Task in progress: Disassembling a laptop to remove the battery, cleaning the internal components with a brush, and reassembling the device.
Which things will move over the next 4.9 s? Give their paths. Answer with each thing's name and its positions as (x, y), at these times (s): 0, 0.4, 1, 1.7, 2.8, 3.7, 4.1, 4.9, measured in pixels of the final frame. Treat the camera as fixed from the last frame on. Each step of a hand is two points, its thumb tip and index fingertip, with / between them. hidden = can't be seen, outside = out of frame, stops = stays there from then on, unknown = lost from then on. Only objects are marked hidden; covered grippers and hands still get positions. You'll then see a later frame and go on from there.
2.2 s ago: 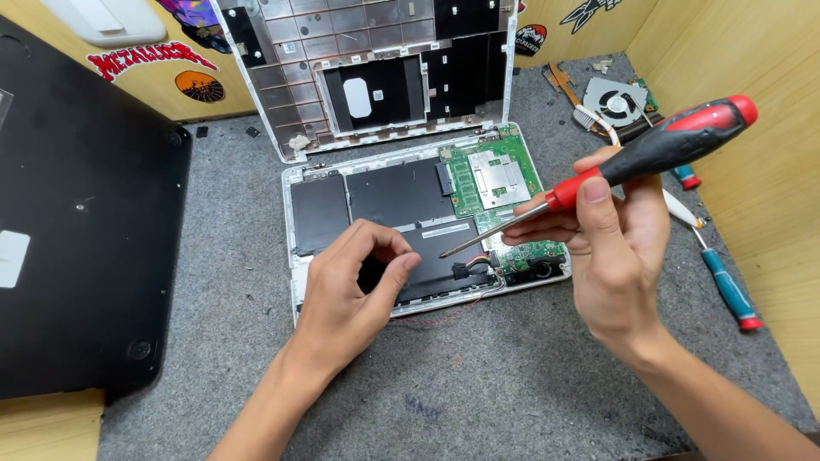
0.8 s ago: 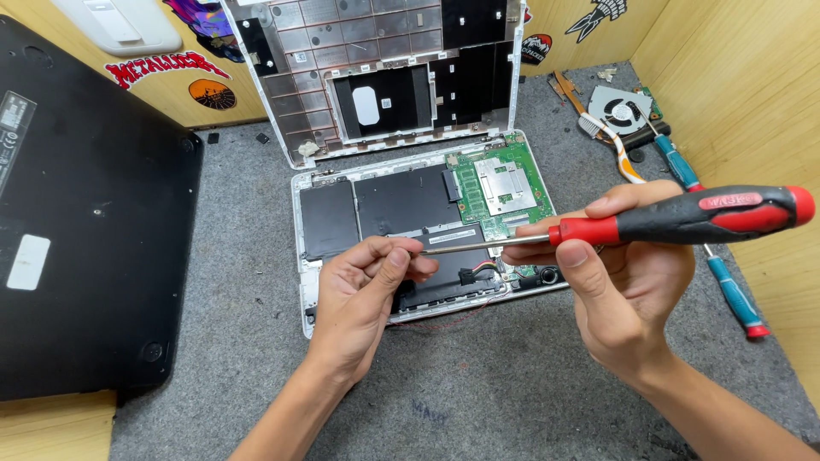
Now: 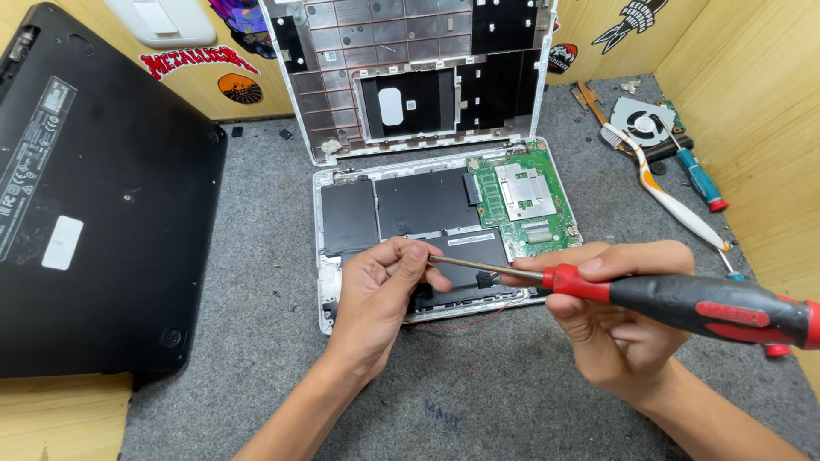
red and black screwdriver: (621, 292) (632, 247) (640, 199) (609, 215) (563, 222) (602, 217) (537, 214) (601, 226)
left hand: (425, 245)/(442, 255) (412, 235)/(437, 216) (490, 323)/(501, 290) (488, 321)/(498, 285) (539, 280)/(547, 280) (543, 280)/(557, 267) (529, 279)/(540, 275) (547, 289)/(539, 277)
right hand: (557, 298)/(594, 268) (575, 256)/(611, 229) (593, 216)/(615, 195) (562, 238)/(586, 209) (598, 252)/(550, 186) (583, 249)/(535, 207) (562, 252)/(534, 208) (548, 266)/(535, 179)

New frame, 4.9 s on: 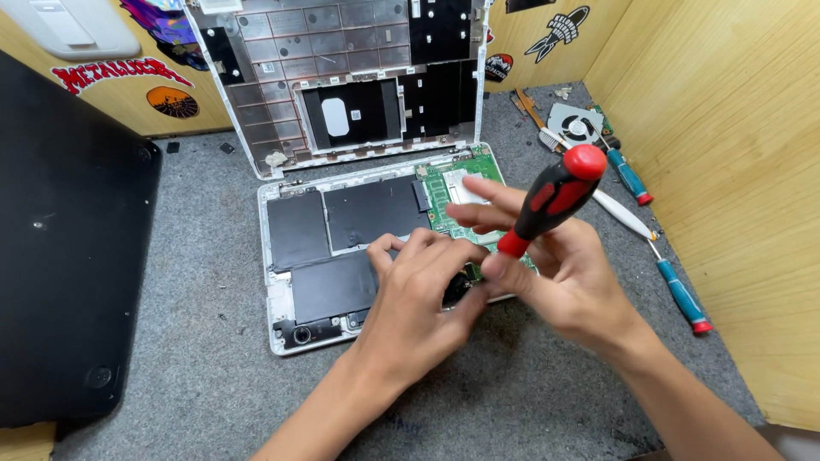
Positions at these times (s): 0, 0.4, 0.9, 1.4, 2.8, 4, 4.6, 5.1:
red and black screwdriver: (532, 224) (498, 214) (541, 237) (512, 224) (502, 215) (507, 199) (495, 229) (524, 216)
opened white laptop with battery and green motherboard: (395, 246) (395, 246) (395, 246) (395, 246) (395, 246) (414, 259) (408, 269) (401, 268)
left hand: (492, 288)/(484, 277) (479, 279)/(488, 267) (488, 286)/(512, 284) (487, 282)/(488, 287) (206, 327)/(209, 330) (319, 193)/(333, 212) (357, 244)/(355, 259) (349, 240)/(369, 249)
right hand: (486, 266)/(471, 182) (504, 240)/(493, 188) (543, 285)/(482, 199) (495, 287)/(483, 219) (494, 220)/(492, 223) (498, 194)/(493, 208) (488, 212)/(481, 226) (506, 218)/(505, 201)

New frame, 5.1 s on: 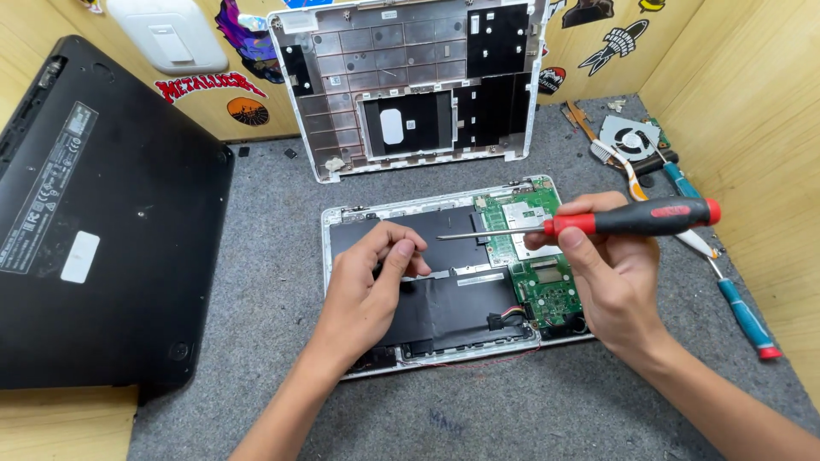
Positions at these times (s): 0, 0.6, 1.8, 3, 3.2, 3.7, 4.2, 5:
red and black screwdriver: (583, 224) (585, 284) (584, 278) (584, 246) (585, 235) (588, 229) (578, 236) (554, 215)
left hand: (410, 241)/(427, 251) (405, 235)/(416, 260) (408, 237)/(419, 261) (429, 251)/(428, 279) (417, 244)/(441, 258) (440, 279)/(448, 267) stops
right hand: (564, 226)/(563, 210) (548, 291)/(562, 266) (555, 284)/(560, 260) (555, 250)/(571, 236) (576, 236)/(579, 224) (556, 229)/(571, 219) (547, 235)/(562, 227) (508, 227)/(527, 217)

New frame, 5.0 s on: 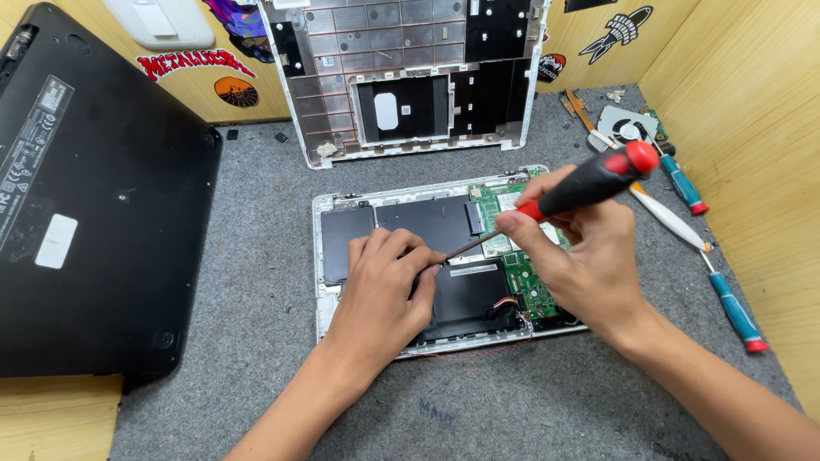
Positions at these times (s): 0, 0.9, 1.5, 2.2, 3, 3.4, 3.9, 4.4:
red and black screwdriver: (551, 205) (480, 180) (490, 192) (474, 191) (471, 182) (518, 174) (518, 159) (514, 165)
left hand: (433, 269)/(442, 263) (472, 255)/(466, 241) (465, 243)/(454, 238) (464, 250)/(464, 246) (454, 245)/(458, 259) (368, 197)/(392, 192) (257, 330)/(259, 305) (273, 290)/(271, 298)
right hand: (504, 217)/(524, 206) (436, 199)/(474, 180) (425, 219)/(481, 216) (452, 214)/(437, 167) (470, 212)/(438, 164) (472, 179)/(512, 149) (525, 136)/(533, 147) (511, 145)/(521, 149)

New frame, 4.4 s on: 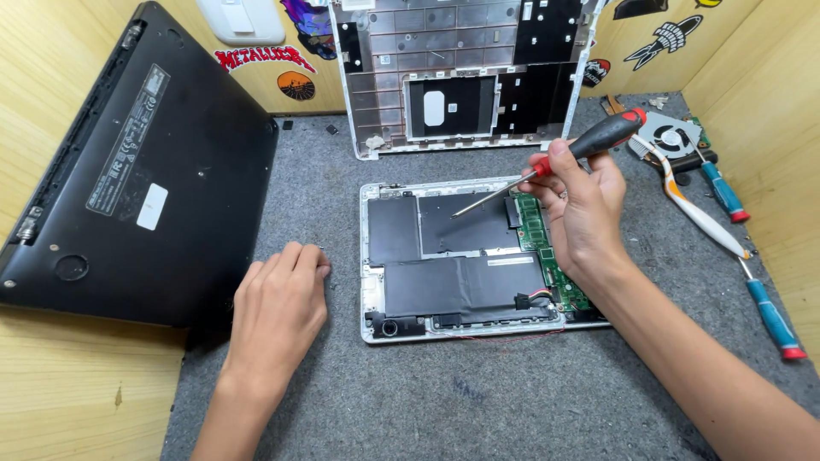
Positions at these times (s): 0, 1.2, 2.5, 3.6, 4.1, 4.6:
red and black screwdriver: (553, 163) (567, 142) (538, 184) (532, 203) (533, 194) (502, 221)
opened white laptop with battery and green motherboard: (487, 256) (520, 237) (526, 231) stops
left hand: (321, 267)/(318, 275) (355, 189)/(365, 188) (397, 205)/(405, 231) (396, 204)/(407, 228) (386, 198)/(411, 207) (399, 238)/(404, 220)
right hand: (552, 144)/(561, 148) (577, 114)/(577, 119) (518, 184)/(547, 167) (501, 212)/(539, 186) (510, 195)/(540, 179) (466, 229)/(505, 205)

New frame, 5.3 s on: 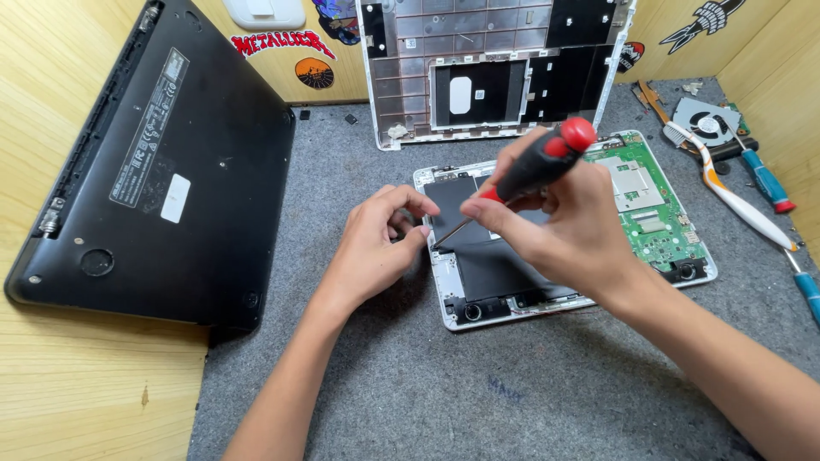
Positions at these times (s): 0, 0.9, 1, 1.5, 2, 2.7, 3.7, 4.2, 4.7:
red and black screwdriver: (510, 187) (431, 162) (431, 166) (436, 163) (422, 164) (450, 173) (426, 159) (449, 170) (550, 106)
left hand: (423, 231)/(436, 219) (451, 221)/(431, 219) (446, 216)/(428, 226) (445, 217)/(435, 223) (439, 216)/(445, 228) (452, 228)/(438, 211) (406, 188)/(412, 191) (432, 206)/(436, 188) (358, 232)/(354, 216)
right hand: (465, 206)/(493, 185) (412, 201)/(435, 178) (399, 208)/(432, 176) (415, 193)/(471, 171) (428, 197)/(415, 186) (407, 214)/(461, 187) (431, 195)/(421, 128) (427, 211)/(435, 178) (489, 94)/(517, 111)

